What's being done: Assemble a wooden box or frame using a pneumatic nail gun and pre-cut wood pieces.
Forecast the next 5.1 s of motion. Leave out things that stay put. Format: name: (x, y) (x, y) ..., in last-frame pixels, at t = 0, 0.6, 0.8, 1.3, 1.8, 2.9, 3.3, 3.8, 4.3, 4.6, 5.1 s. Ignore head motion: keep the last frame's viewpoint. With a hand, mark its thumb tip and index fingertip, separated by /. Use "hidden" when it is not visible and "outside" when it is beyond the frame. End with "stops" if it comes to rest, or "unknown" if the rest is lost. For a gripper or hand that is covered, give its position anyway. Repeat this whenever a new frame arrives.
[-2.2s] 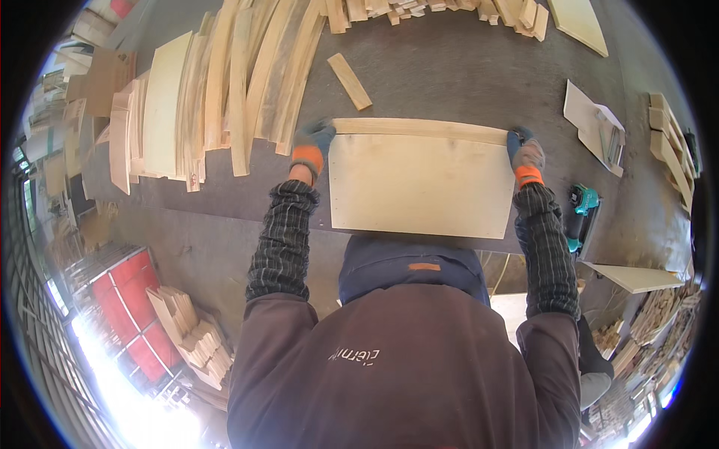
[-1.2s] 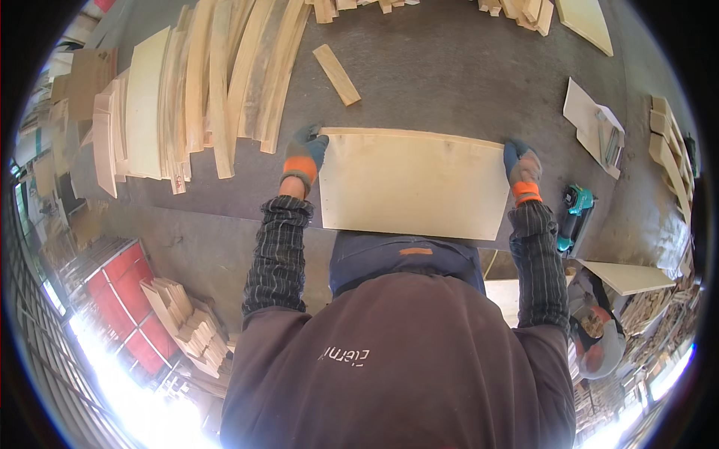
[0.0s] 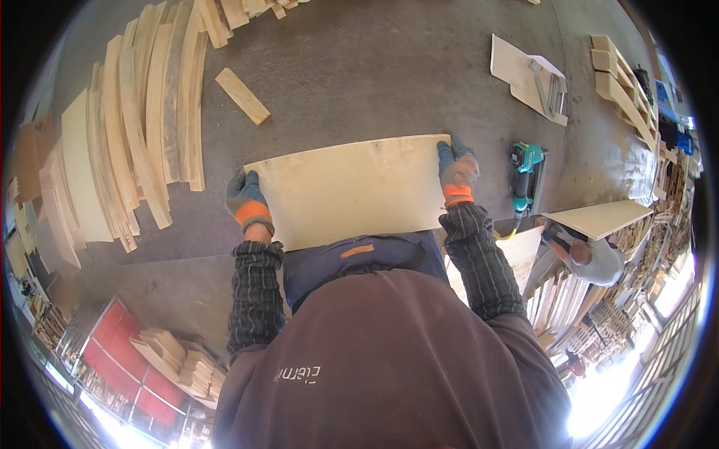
plywood panel with wooden frame: (351, 191) (355, 189) (351, 185) (359, 187) (366, 183) (357, 191) (352, 191) (348, 197) (336, 194) stops
teal pneumatic nail gun: (526, 175) (526, 175) (526, 175) (526, 175) (525, 164) (480, 178) (490, 182) (456, 204) (305, 199) (283, 196) (285, 193)
left hand: (254, 172)/(249, 169) (259, 170)/(248, 164) (325, 154)/(315, 142) (397, 142)/(395, 135) (395, 142)/(396, 134) (397, 143)/(399, 137) (399, 141)/(399, 137) (266, 157)/(263, 149) (256, 158)/(254, 155) stops
right hand: (444, 141)/(452, 136) (443, 139)/(453, 136) (436, 137)/(444, 134) (497, 157)/(510, 147) (513, 178)/(528, 165) (473, 187)/(471, 181) (484, 193)/(480, 188) (454, 213)/(453, 206) (320, 206)/(326, 198) (295, 200)/(301, 191) (299, 199)/(305, 189)

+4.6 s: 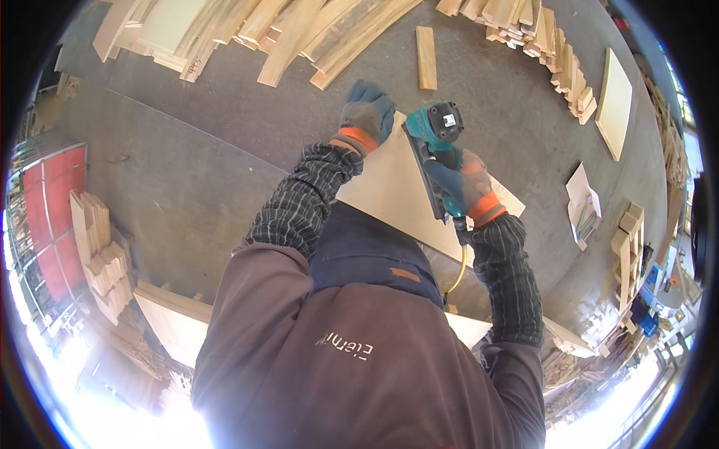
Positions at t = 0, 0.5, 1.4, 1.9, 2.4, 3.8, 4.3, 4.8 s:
plywood panel with wooden frame: (429, 185) (427, 185) (428, 186) (427, 185) (428, 186) (433, 191) (434, 190) (455, 203)
teal pneumatic nail gun: (438, 154) (436, 153) (434, 155) (477, 182) (504, 211) (550, 245) (548, 257) (548, 257)
left hand: (393, 109)/(394, 105) (393, 111)/(392, 106) (385, 108)/(388, 104) (383, 105)/(386, 102) (379, 104)/(382, 99) (370, 98)/(371, 93) (387, 115)/(373, 110) (384, 127)/(393, 122)
right hand: (433, 165)/(433, 163) (432, 167)/(431, 163) (431, 166)/(430, 162) (465, 190)/(464, 185) (489, 213)/(489, 209) (536, 249)/(540, 246) (490, 224)/(511, 222) (518, 260)/(532, 253)

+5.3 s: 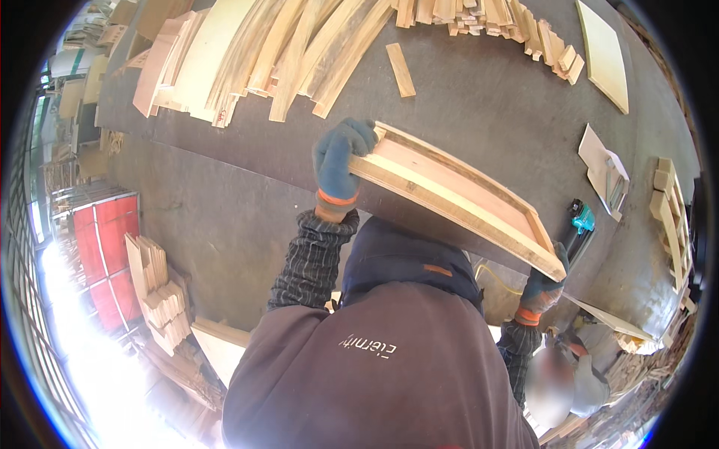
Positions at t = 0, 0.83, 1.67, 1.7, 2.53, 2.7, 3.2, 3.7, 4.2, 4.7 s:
plywood panel with wooden frame: (455, 191) (464, 205) (455, 203) (454, 202) (451, 199) (450, 196) (456, 185) (531, 176) (621, 152) (637, 81)
long wooden strip: (458, 210) (446, 239) (436, 246) (436, 246) (438, 245) (437, 244) (446, 220) hidden hidden hidden
left hand: (362, 143)/(364, 152) (347, 178)/(357, 169) (352, 190)/(360, 179) (355, 189)/(363, 178) (369, 195)/(375, 185) (369, 193)/(374, 183) (363, 179)/(370, 164) (394, 188)/(399, 191) (388, 166)/(390, 173) (338, 204)/(341, 207)
right hand: (543, 256)/(561, 246) (520, 271)/(544, 258) (517, 276)/(536, 263) (517, 277)/(535, 264) (506, 276)/(522, 266) (508, 274)/(526, 261) (530, 260)/(546, 240) (584, 248)/(577, 231) (623, 236)/(615, 219) (651, 129)/(640, 126)

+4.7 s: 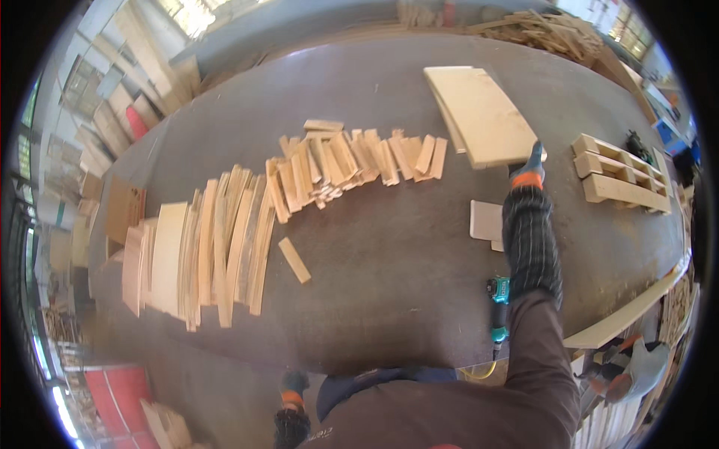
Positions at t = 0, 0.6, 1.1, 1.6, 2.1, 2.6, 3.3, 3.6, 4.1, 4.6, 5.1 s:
plywood panel with wooden frame: (488, 118) (449, 118) stops
pale plywood sheet: (169, 257) (169, 257) (169, 257) (167, 260) (175, 253) (165, 258) (235, 236) (367, 322) (395, 317) (393, 314) (393, 299)
left hand: (298, 368)/(301, 369) (267, 317)/(256, 313) (210, 303)/(200, 301) (183, 303)/(172, 309) (186, 299)/(178, 302) (164, 317)/(167, 318) (212, 333)/(216, 316) (311, 355)/(324, 351) (315, 266)/(296, 252) (241, 285)/(223, 278) (241, 321)/(230, 309)
right hand: (531, 145)/(524, 149) (452, 265)/(448, 266) (451, 321)/(451, 319) (453, 338)/(455, 336) (472, 355)/(472, 354) (457, 353)/(456, 354) (394, 351)/(400, 332) (411, 341)/(399, 327) (423, 336)/(416, 329) (426, 332)/(418, 329) (428, 321)/(422, 314)

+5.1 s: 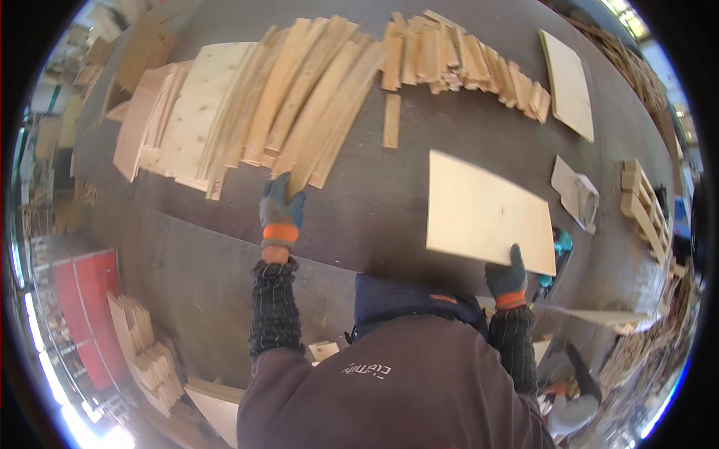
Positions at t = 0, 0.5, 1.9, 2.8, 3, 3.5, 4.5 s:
pale plywood sheet: (490, 213) (489, 204) (503, 197) (512, 184) (492, 200) (488, 199) (486, 196)
long wooden strip: (318, 118) (441, 238) (475, 216) (486, 203) (466, 231) hidden hidden
left hand: (302, 192)/(291, 173) (404, 237)/(410, 217) (401, 190)/(394, 174) (411, 167)/(405, 158) (402, 204)/(397, 194) (395, 211)/(393, 202) (387, 206)/(390, 205)
right hand: (520, 246)/(511, 237) (504, 228)/(498, 221) (536, 237)/(541, 226) (547, 235)/(552, 225) (522, 252)/(526, 243) (520, 254)/(520, 245) (518, 248)/(515, 246)

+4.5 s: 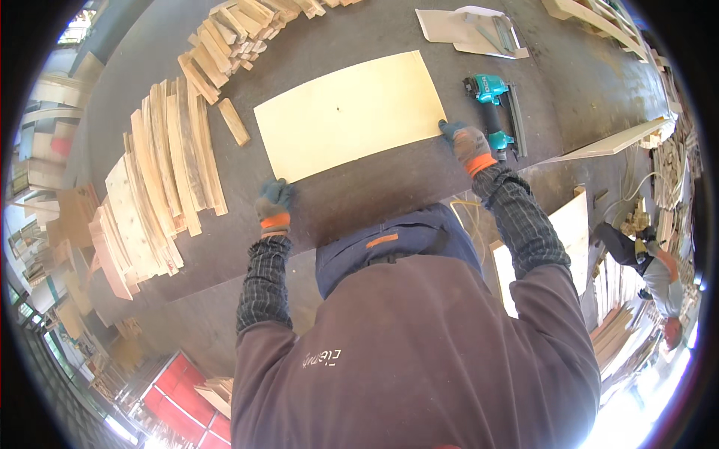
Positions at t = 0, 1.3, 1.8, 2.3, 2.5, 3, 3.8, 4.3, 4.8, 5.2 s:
teal pneumatic nail gun: (493, 110) (498, 101) (501, 110) (482, 144) (481, 147) (516, 153) (386, 176) (314, 182) (307, 185) (324, 178)
left hand: (287, 186)/(288, 183) (426, 143)/(428, 128) (427, 144)/(429, 129) (427, 143)/(429, 129) (428, 143)/(430, 128) (432, 142)/(431, 127) (295, 184)/(289, 170) stops
right hand: (446, 130)/(446, 129) (488, 116)/(498, 98) (493, 125)/(504, 111) (481, 162)/(479, 159) (480, 164)/(476, 159) (514, 166)/(510, 162) (402, 184)/(402, 180) (335, 191)/(334, 183) (326, 189)/(323, 180) (342, 185)/(339, 178)

